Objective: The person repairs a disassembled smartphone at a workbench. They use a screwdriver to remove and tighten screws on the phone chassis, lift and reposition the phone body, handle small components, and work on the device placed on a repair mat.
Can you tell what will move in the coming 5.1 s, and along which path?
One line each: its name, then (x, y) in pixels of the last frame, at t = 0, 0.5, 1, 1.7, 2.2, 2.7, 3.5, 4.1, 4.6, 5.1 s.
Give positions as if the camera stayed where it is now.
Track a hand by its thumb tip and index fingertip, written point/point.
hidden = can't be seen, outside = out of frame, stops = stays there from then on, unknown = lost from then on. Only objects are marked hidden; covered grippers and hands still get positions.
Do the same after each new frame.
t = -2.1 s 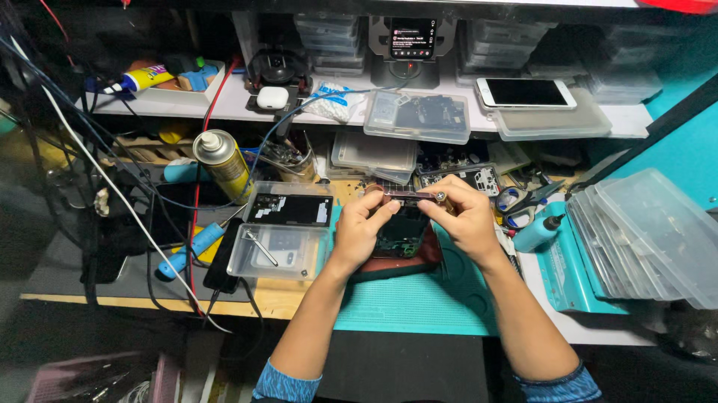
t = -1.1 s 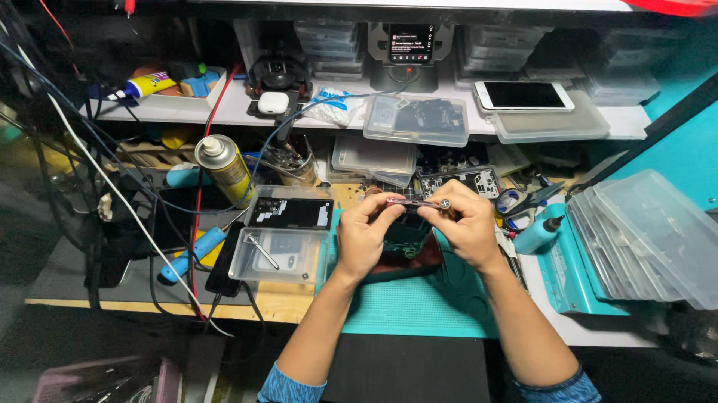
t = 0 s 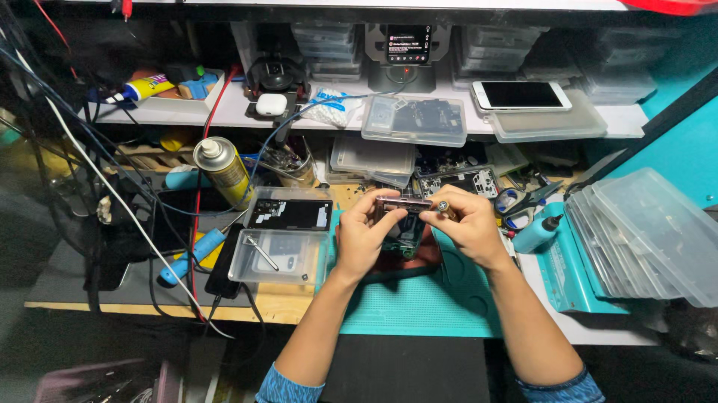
open smartphone chassis: (404, 228) (403, 227) (405, 227) (397, 223) (408, 216) (415, 219) (407, 223) (415, 225) (424, 223) (429, 222)
brass-colored precision screwdriver: (444, 210) (445, 212) (443, 215) (450, 205) (453, 195) (461, 191) (455, 186) (463, 191) (473, 192) (479, 195)
left hand: (408, 206)/(404, 184) (408, 202)/(407, 191) (410, 205)/(406, 194) (396, 182)/(402, 180) (409, 184)/(410, 178) (416, 193)/(416, 185) (406, 192)/(407, 193) (413, 202)/(415, 191) (419, 196)/(420, 186) (433, 194)/(433, 182)
right hand: (424, 217)/(425, 208) (428, 218)/(422, 205) (425, 215)/(426, 207) (425, 199)/(426, 189) (429, 190)/(432, 188) (431, 186)/(438, 196) (423, 189)/(426, 179) (433, 191)/(434, 185) (440, 192)/(444, 188) (446, 196)/(451, 195)

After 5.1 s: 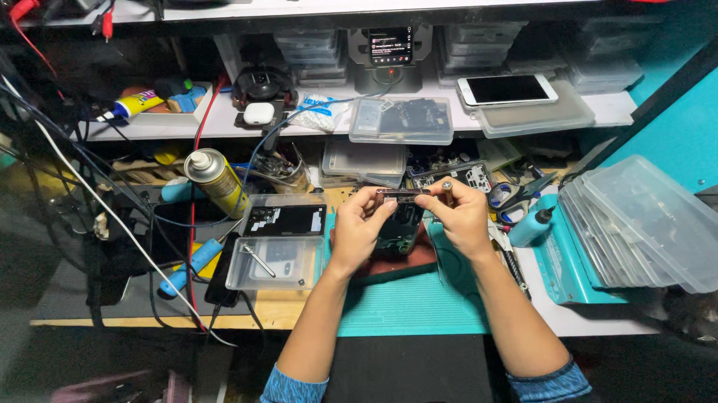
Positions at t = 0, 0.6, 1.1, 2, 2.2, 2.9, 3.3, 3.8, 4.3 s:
brass-colored precision screwdriver: (448, 194) (431, 199) (437, 200) (425, 205) (429, 208) (439, 209) (438, 203) (450, 203) (449, 203)
left hand: (400, 195)/(401, 183) (396, 202)/(395, 196) (391, 198)/(391, 189) (392, 208)/(390, 202) (392, 207)/(391, 200) (397, 193)/(398, 177) (388, 189)/(392, 175) (395, 191)/(397, 179) (395, 195)/(397, 186)
right hand: (416, 196)/(421, 195) (404, 209)/(407, 197) (405, 204)/(403, 190) (399, 215)/(399, 206) (399, 215)/(402, 203) (411, 211)/(410, 196) (407, 203)/(407, 194) (419, 206)/(418, 192) (418, 210)/(419, 194)

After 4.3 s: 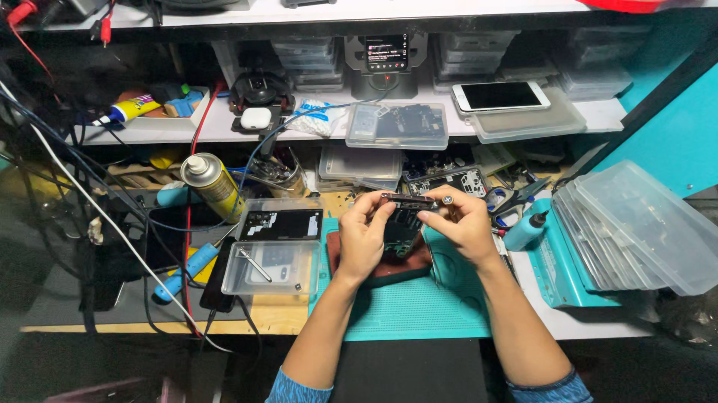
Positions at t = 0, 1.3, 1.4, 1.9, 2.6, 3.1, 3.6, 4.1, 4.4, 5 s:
open smartphone chassis: (403, 225) (409, 227) (407, 228) (397, 225) (396, 219) (394, 210) (387, 232) (371, 237) stops
brass-colored precision screwdriver: (449, 206) (454, 210) (451, 212) (456, 206) (452, 200) (446, 200) (453, 198) (375, 210) (318, 219) (252, 231)
left hand: (395, 197)/(397, 188) (408, 203)/(410, 191) (406, 205)/(408, 193) (390, 192)/(391, 180) (386, 190)/(390, 163) (423, 225)/(365, 161) (375, 273)/(377, 209) (352, 268)/(346, 212) (211, 243)/(209, 226) (204, 253)/(201, 238)
right hand: (418, 213)/(419, 197) (419, 213)/(421, 200) (418, 217)/(419, 199) (423, 207)/(421, 192) (422, 190)/(419, 181) (420, 189)/(415, 182) (452, 178)/(429, 181) (391, 178)/(372, 199) (303, 221)/(304, 216) (239, 235)/(246, 241)

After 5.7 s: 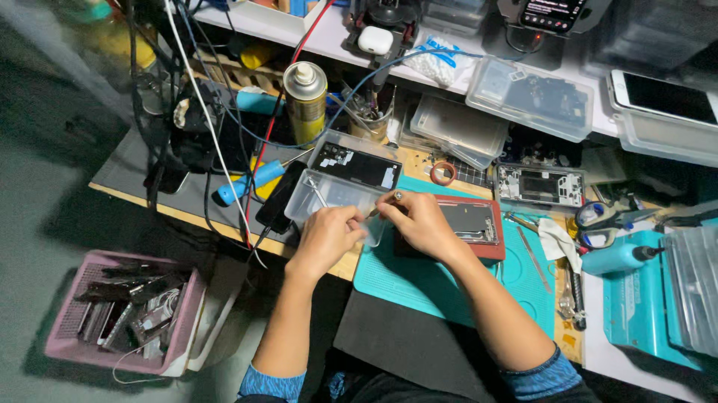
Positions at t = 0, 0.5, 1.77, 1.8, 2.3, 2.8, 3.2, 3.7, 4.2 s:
brass-colored precision screwdriver: (385, 204) (442, 179) (400, 198) (403, 198) (553, 205) (625, 221) stops
left hand: (370, 230)/(365, 218) (378, 225)/(379, 214) (370, 194)/(372, 187) (372, 193)/(373, 186) (519, 224)/(518, 195) (583, 228)/(580, 212) stops
right hand: (379, 201)/(378, 201) (431, 176)/(424, 179) (391, 205)/(395, 205) (392, 204)/(396, 205) (565, 193)/(544, 193) (634, 214)/(613, 210) (634, 217)/(614, 214) (640, 215)/(618, 212) (643, 216)/(619, 211)

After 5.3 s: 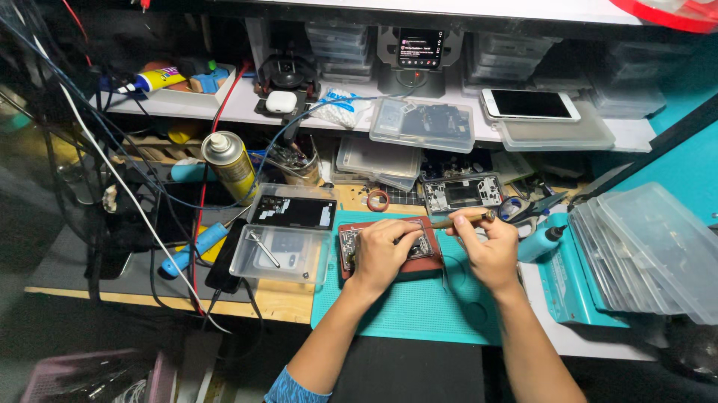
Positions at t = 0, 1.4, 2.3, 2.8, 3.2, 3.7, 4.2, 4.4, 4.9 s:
brass-colored precision screwdriver: (458, 222) (464, 214) (446, 211) (430, 214) (425, 214) (423, 208) (422, 209) (420, 207) (426, 209)
left hand: (422, 228)/(420, 223) (431, 263)/(431, 255) (407, 256)/(409, 250) (403, 257)/(404, 251) (414, 260)/(410, 252) stops
right hand: (459, 217)/(453, 216) (454, 212)/(452, 208) (439, 216)/(447, 188) (428, 219)/(432, 191) (423, 221)/(425, 189) (418, 219)/(420, 193) (416, 218)/(417, 190) (417, 220)/(416, 190) (420, 219)/(422, 192)

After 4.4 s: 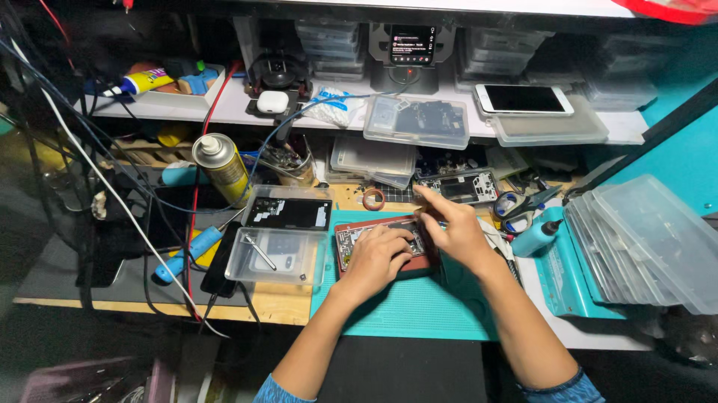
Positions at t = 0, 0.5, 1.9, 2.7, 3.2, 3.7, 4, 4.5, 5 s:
brass-colored precision screwdriver: (421, 203) (427, 204) (422, 213) (465, 209) (455, 218) (456, 225) (457, 226) (452, 227) (446, 232)
left hand: (414, 254)/(411, 250) (418, 251)/(415, 246) (422, 247)/(419, 241) (428, 235)/(429, 230) (414, 233)/(415, 226) (418, 239)/(417, 231) (422, 240)/(425, 231) (419, 232)/(426, 223) (430, 244)/(431, 238)
right hand: (418, 215)/(416, 185) (421, 215)/(423, 187) (416, 219)/(416, 189) (456, 221)/(484, 177) (448, 230)/(474, 186) (448, 235)/(476, 192) (448, 238)/(471, 199) (451, 239)/(462, 203) (445, 244)/(446, 209)

